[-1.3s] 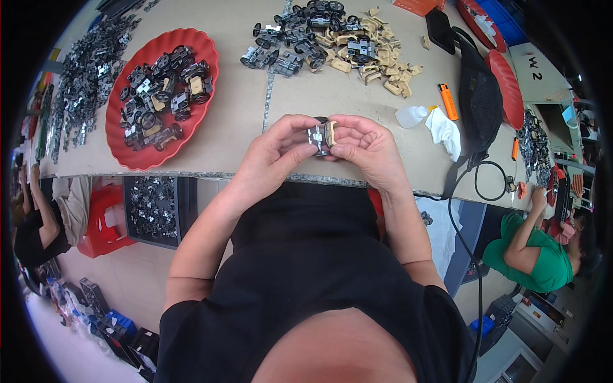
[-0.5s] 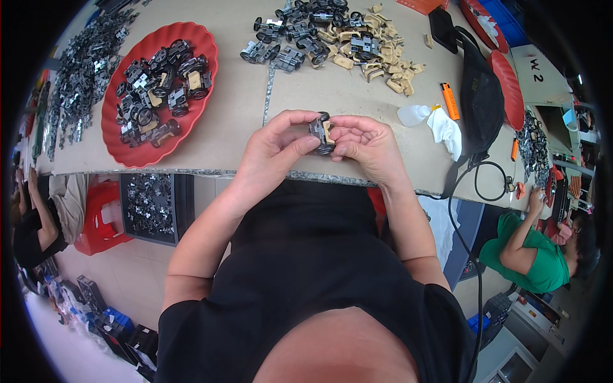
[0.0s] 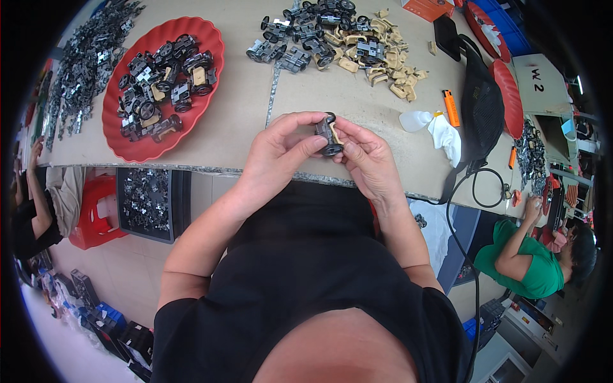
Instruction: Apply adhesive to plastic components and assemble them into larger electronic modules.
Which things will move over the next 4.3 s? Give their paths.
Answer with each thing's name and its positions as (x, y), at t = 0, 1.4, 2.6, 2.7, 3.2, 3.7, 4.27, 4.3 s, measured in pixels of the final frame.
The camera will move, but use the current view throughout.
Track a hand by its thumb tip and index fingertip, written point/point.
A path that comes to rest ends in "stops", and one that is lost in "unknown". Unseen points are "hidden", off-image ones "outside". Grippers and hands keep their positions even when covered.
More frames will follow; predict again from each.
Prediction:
grey wheeled toy chassis: (327, 135) (324, 145) (315, 167) (312, 161) (314, 149) (315, 148) stops
tan plastic seat piece: (334, 133) (330, 142) (320, 162) (315, 156) (316, 144) (317, 142) stops
left hand: (321, 139)/(324, 116) (318, 154)/(320, 128) (311, 184)/(316, 152) (313, 179)/(313, 148) (307, 159)/(310, 140) (308, 155)/(313, 138) stops
right hand: (345, 143)/(335, 119) (342, 147)/(332, 129) (323, 164)/(318, 157) (326, 168)/(320, 154) (324, 164)/(323, 147) (324, 162)/(325, 142) stops

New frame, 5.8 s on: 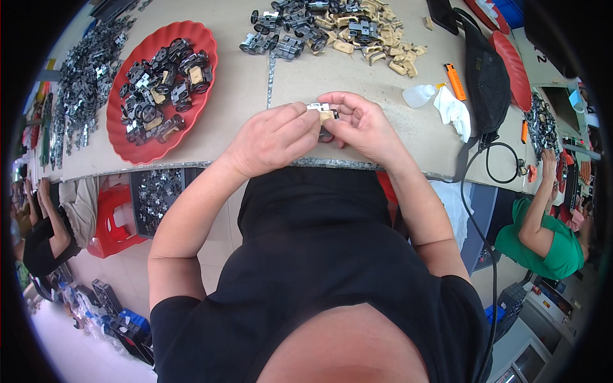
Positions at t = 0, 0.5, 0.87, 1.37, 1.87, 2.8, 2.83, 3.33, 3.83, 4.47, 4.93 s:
grey wheeled toy chassis: (321, 115) (323, 110) (323, 113) (323, 110) (323, 113) (318, 133) (316, 131) (319, 137) (169, 89) hidden hidden
tan plastic seat piece: (326, 116) (324, 112) (323, 116) (324, 116) (324, 119) (319, 127) (318, 125) (319, 131) hidden hidden hidden
tan plastic seat piece: (343, 47) (343, 47) (343, 47) (343, 47) (343, 47) (343, 47) (343, 47) (343, 47) (343, 47) (325, 74) (311, 97)
left hand: (302, 134)/(313, 123) (322, 119)/(317, 95) (319, 124)/(315, 96) (315, 123)/(313, 95) (321, 123)/(317, 99) (308, 141)/(313, 120) (308, 141)/(313, 120) (309, 146)/(313, 128) (186, 89)/(168, 71) (340, 58)/(338, 51) (307, 92)/(309, 81)
right hand: (327, 125)/(319, 100) (328, 118)/(325, 94) (327, 122)/(324, 97) (328, 121)/(328, 97) (326, 122)/(329, 99) (330, 147)/(325, 125) (329, 147)/(324, 125) (329, 147)/(323, 124) (366, 134)/(371, 105) (427, 111)/(441, 103) (408, 100)/(420, 87)

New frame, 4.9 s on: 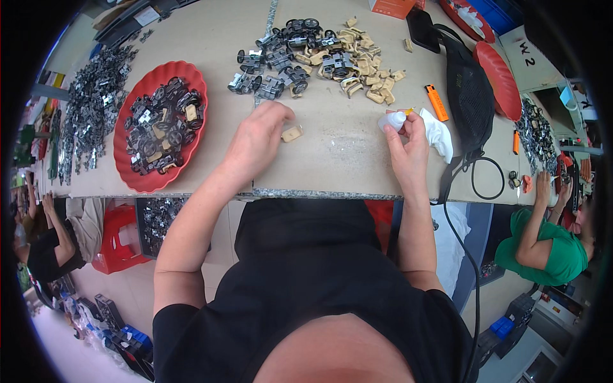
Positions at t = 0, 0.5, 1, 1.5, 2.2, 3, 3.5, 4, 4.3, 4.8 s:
white glue bottle with yellow nozzle: (394, 121) (399, 122) (388, 114) (363, 124) (354, 133) (354, 132) (355, 133) (356, 134) (389, 113) (397, 118)
tan plastic seat piece: (291, 133) (302, 134) (315, 135) (307, 127) (308, 127) (308, 127) (306, 127) (305, 127) (305, 126) (317, 132)
left hand: (288, 128)/(290, 118) (279, 146)/(303, 130) (305, 132)/(317, 129) (292, 118)/(307, 120) (293, 118)/(304, 123) (293, 119)/(305, 124) (292, 119)/(303, 123) (290, 118)/(304, 123) (290, 118)/(305, 122) (305, 121)/(321, 123)
right hand: (387, 126)/(399, 112) (398, 124)/(400, 106) (395, 117)/(391, 105) (365, 123)/(366, 110) (347, 137)/(357, 122) (344, 138)/(357, 122) (345, 137)/(358, 122) (346, 137)/(358, 123) (379, 120)/(389, 108) (394, 121)/(408, 112)

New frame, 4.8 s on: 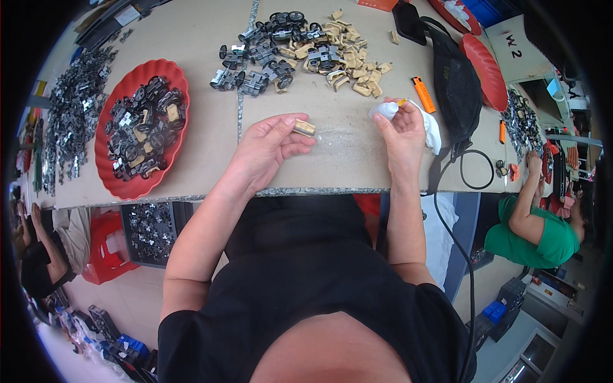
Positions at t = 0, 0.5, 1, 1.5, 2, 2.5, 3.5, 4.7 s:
tan plastic seat piece: (304, 127) (326, 144) (341, 136) (338, 137) (330, 136) (319, 141) (310, 149) (304, 145)
grey wheeled toy chassis: (279, 73) (279, 73) (279, 73) (273, 92) (299, 124) (307, 145) (300, 152) (300, 148)
left hand: (290, 117)/(307, 118) (314, 125)/(326, 121) (272, 89)/(285, 62) (275, 99)/(295, 75) (290, 142)/(288, 103) (299, 158)/(296, 127) (292, 161)/(295, 134) (291, 158)/(293, 131)
right hand: (382, 114)/(396, 104) (330, 155)/(318, 128) (347, 154)/(334, 128) (337, 153)/(337, 124) (329, 152)/(329, 125) (320, 162)/(318, 133) (314, 167)/(310, 139) (317, 154)/(306, 132)

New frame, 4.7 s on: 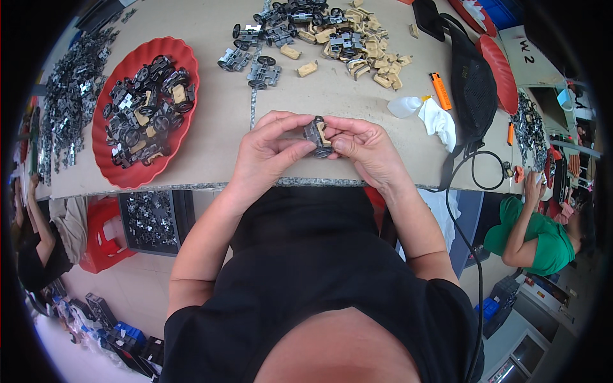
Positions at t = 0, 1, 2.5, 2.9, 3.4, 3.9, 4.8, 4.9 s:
tan plastic seat piece: (323, 133) (312, 135) (313, 154) (313, 156) (317, 133) (315, 136) stops
grey wheeled toy chassis: (318, 137) (309, 141) (313, 160) (312, 161) (314, 140) (311, 141) stops
left hand: (308, 146)/(312, 118) (307, 150)/(302, 123) (303, 167)/(306, 150) (304, 165)/(309, 151) (307, 145)/(310, 125) (306, 154)/(309, 126) stops
right hand: (335, 143)/(324, 120) (316, 165)/(313, 135) (324, 173)/(320, 152) (320, 171)/(319, 152) (326, 150)/(321, 139) (321, 141)/(317, 137) stops

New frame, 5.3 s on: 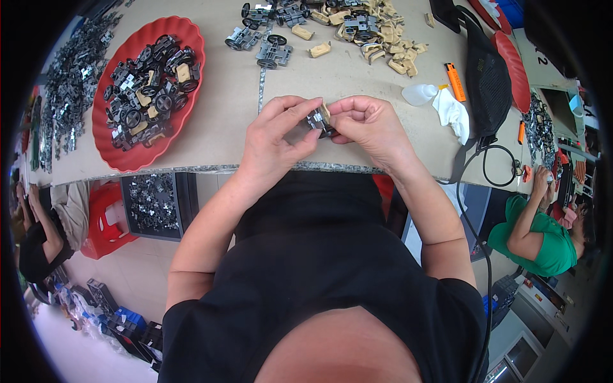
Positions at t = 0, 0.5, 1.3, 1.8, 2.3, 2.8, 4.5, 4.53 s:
tan plastic seat piece: (326, 112) (322, 115) (322, 120) (322, 125) (319, 128) (319, 122) (326, 118) (325, 119)
left hand: (314, 132)/(320, 102) (313, 134)/(322, 103) (310, 131)/(317, 105) (311, 138)/(318, 115) (304, 140)/(312, 124) (312, 133)/(310, 120) (319, 127)/(319, 99) (319, 127)/(319, 99)
right hand: (331, 119)/(326, 112) (329, 123)/(325, 116) (321, 138)/(316, 120) (328, 146)/(325, 121) (328, 146)/(328, 126) (330, 141)/(327, 123) (328, 126)/(318, 103) (328, 127)/(318, 103)

